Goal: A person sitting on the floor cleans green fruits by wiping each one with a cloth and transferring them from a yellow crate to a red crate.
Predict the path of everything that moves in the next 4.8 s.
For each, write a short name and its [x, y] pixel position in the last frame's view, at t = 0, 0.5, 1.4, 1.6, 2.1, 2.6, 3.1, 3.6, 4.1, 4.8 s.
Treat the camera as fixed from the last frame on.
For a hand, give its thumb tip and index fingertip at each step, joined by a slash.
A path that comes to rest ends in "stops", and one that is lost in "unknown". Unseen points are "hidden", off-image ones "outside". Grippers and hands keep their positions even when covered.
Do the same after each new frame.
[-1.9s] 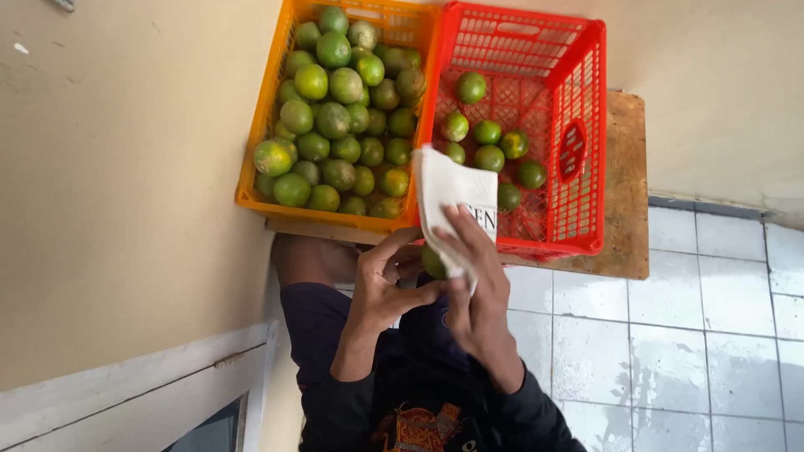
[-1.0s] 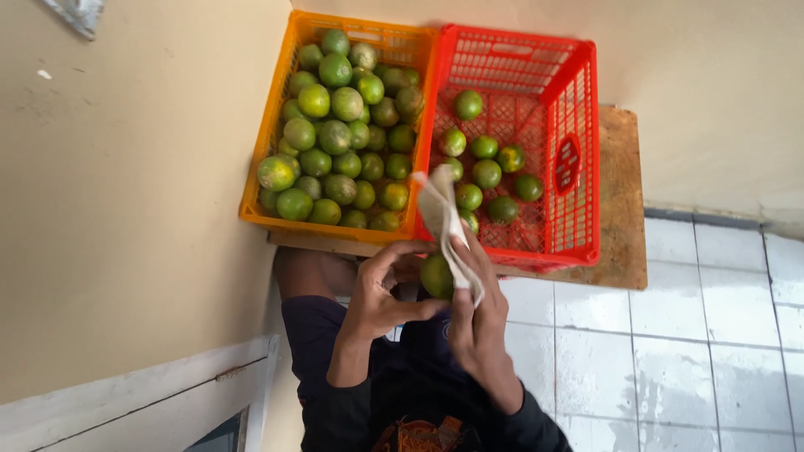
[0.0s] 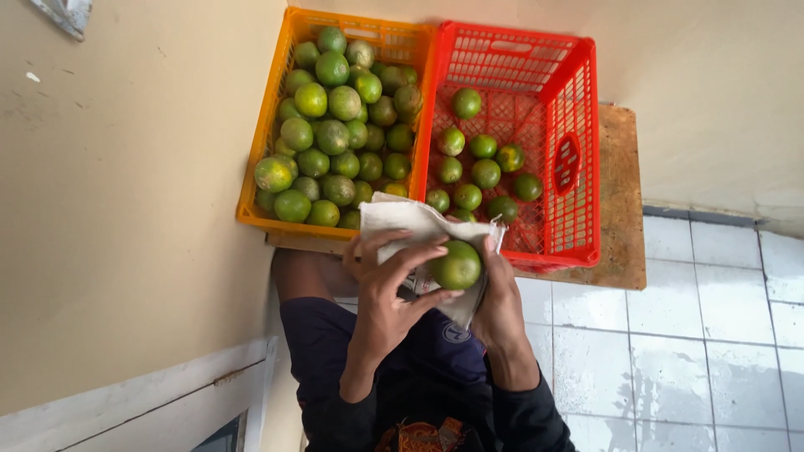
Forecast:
white cloth with black lettering: [425, 245] [434, 259] [440, 244] [459, 221] [442, 218] [446, 216] [465, 212] [449, 211] [453, 219] [448, 226]
green citrus fruit: [455, 265] [446, 252] [469, 268] [450, 259] [451, 261] [453, 263] [454, 266] [456, 260] [450, 252] [474, 267]
left hand: [456, 289]/[443, 244] [448, 277]/[424, 233] [472, 295]/[459, 246] [455, 283]/[435, 241] [432, 264]/[412, 226] [432, 269]/[416, 230] [462, 296]/[444, 239] [464, 287]/[441, 244] [466, 282]/[436, 227] [479, 294]/[452, 259]
right hand: [488, 234]/[452, 240] [493, 246]/[455, 244] [507, 242]/[476, 240] [484, 280]/[468, 242] [420, 278]/[415, 239] [431, 288]/[422, 239] [481, 284]/[478, 234] [485, 261]/[473, 218] [478, 274]/[465, 236] [507, 235]/[471, 225]

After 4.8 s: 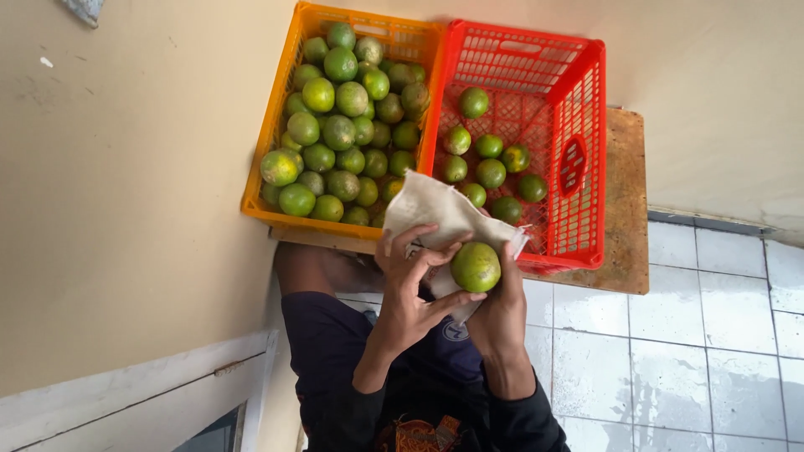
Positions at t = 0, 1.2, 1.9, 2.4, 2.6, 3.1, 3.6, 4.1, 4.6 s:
white cloth with black lettering: [450, 226] [439, 245] [471, 215] [465, 209] [464, 219] [459, 226] [466, 226] [477, 231] [475, 224]
green citrus fruit: [475, 267] [468, 253] [454, 254] [464, 262] [433, 239] [440, 247] [460, 267] [471, 284] [465, 264]
left hand: [480, 294]/[454, 258] [473, 284]/[454, 234] [460, 280]/[447, 235] [476, 286]/[468, 241] [445, 260]/[433, 220] [448, 271]/[432, 225] [462, 294]/[451, 244] [472, 314]/[467, 256] [470, 292]/[455, 235]
right hand: [509, 236]/[473, 225] [491, 239]/[450, 231] [474, 275]/[479, 229] [485, 255]/[472, 215] [449, 285]/[445, 242] [462, 284]/[458, 242] [485, 287]/[482, 238] [493, 280]/[478, 235] [492, 280]/[480, 231]

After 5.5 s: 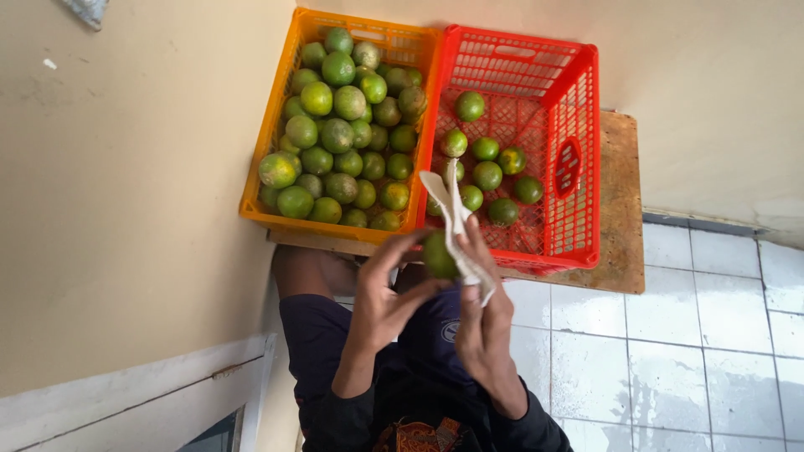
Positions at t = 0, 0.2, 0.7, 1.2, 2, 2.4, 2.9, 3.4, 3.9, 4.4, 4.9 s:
white cloth with black lettering: [457, 229] [460, 221] [459, 230] [466, 245] [548, 218] [558, 201] [554, 200] [555, 198] [552, 196] [543, 200] [545, 198]
green citrus fruit: [442, 254] [448, 270] [457, 276] [442, 257] [442, 242] [451, 224] [497, 186] [511, 226] [506, 237] stops
left hand: [448, 281]/[432, 231] [452, 295]/[443, 250] [466, 304]/[454, 248] [452, 285]/[429, 230] [448, 268]/[421, 219] [453, 251]/[421, 202] [488, 208]/[488, 165] [488, 227]/[495, 220] [505, 228]/[507, 212] [503, 224]/[509, 193] [320, 181]/[296, 162]
right hand: [468, 284]/[461, 239] [468, 281]/[469, 227] [483, 267]/[461, 230] [482, 281]/[464, 240] [618, 243]/[583, 235] [571, 207]/[573, 212] [568, 206]/[568, 210] [568, 207]/[571, 206] [566, 204]/[566, 205] [561, 203]/[562, 206] [562, 203]/[563, 212]

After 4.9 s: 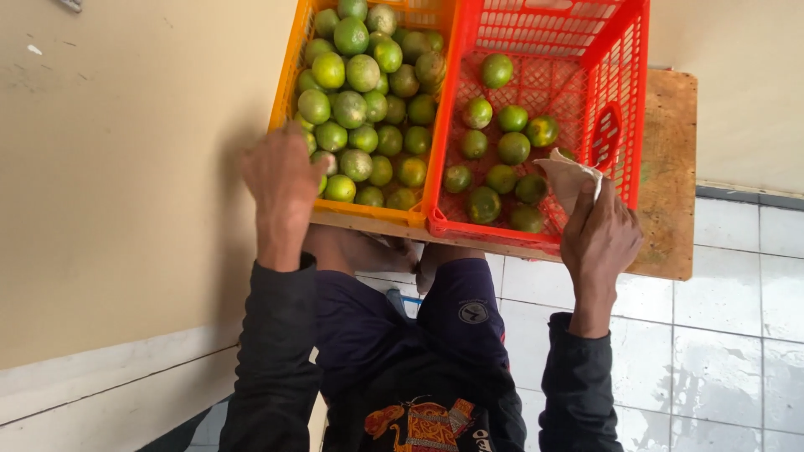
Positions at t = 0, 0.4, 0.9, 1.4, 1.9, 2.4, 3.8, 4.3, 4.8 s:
white cloth with black lettering: [569, 178] [567, 177] [569, 180] [608, 183] [489, 208] [474, 208] [469, 195] [461, 200] [476, 200]
green citrus fruit with a yellow patch: [293, 145] [295, 142] [308, 145] [375, 202] [463, 233] [465, 243] [467, 239] [456, 236] [485, 256]
left hand: [327, 162]/[303, 142] [311, 155]/[276, 140] [317, 153]/[297, 123] [342, 200]/[393, 192] [430, 227]/[458, 205] [467, 247]/[460, 215] [458, 258]/[454, 206] [464, 263]/[446, 212] [475, 289]/[464, 226]
right hand: [589, 184]/[591, 194] [586, 183]/[589, 194] [589, 185]/[588, 197] [679, 210]/[654, 189] [531, 228]/[501, 215] [491, 262]/[484, 217] [490, 244]/[486, 200] [488, 241]/[475, 220] [532, 244]/[495, 228]

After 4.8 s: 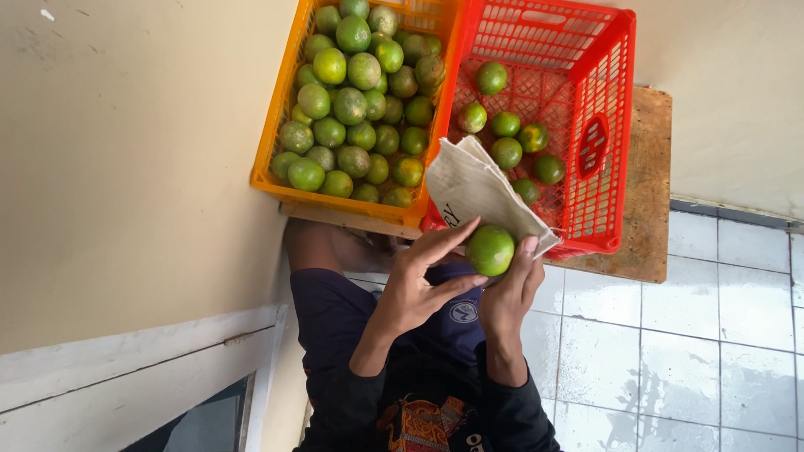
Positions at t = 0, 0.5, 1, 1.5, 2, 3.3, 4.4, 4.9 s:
white cloth with black lettering: [484, 195] [476, 214] [483, 204] [493, 197] [481, 194] stops
green citrus fruit with a yellow patch: [490, 250] [456, 220] [466, 232] [487, 249] [481, 236] [470, 232] [462, 240] [457, 239]
left hand: [481, 281]/[474, 218] [465, 251]/[441, 192] [468, 258]/[451, 198] [486, 280]/[477, 219] [484, 266]/[477, 209] [474, 258]/[463, 205] [473, 262]/[465, 212] [465, 260]/[458, 213]
right hand: [538, 237]/[501, 223] [487, 261]/[487, 223] [492, 256]/[492, 209] [530, 240]/[516, 198] [502, 237]/[490, 213] [502, 235]/[488, 208] [479, 237]/[474, 193] [467, 236]/[463, 198]

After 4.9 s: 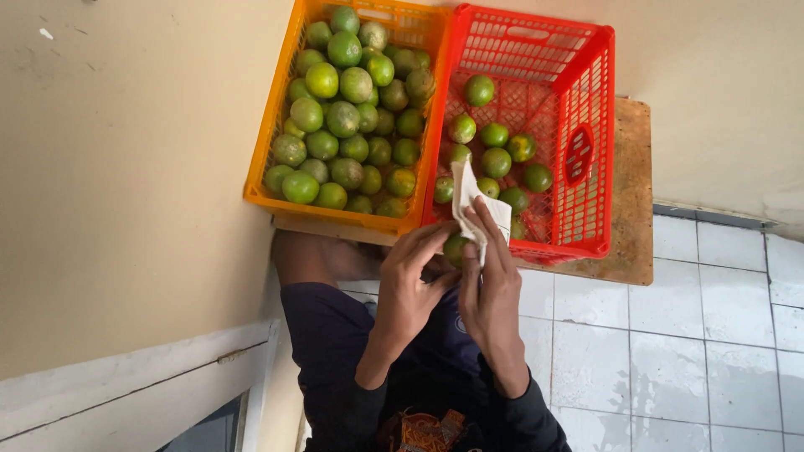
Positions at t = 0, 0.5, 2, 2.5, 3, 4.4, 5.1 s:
white cloth with black lettering: [477, 208] [468, 215] [479, 204] [480, 215] [476, 237] [480, 227] [483, 208]
green citrus fruit with a yellow patch: [457, 249] [443, 235] [476, 254] [471, 255] [450, 231] [460, 234] [477, 259]
left hand: [466, 269]/[458, 223] [454, 256]/[440, 209] [484, 286]/[463, 229] [482, 287]/[466, 227] [460, 261]/[433, 231] [467, 260]/[451, 214] [485, 288]/[474, 228]
right hand: [469, 245]/[463, 209] [457, 264]/[459, 223] [511, 243]/[490, 204] [505, 255]/[484, 214] [481, 284]/[486, 241] [472, 261]/[485, 233] [521, 242]/[488, 217]

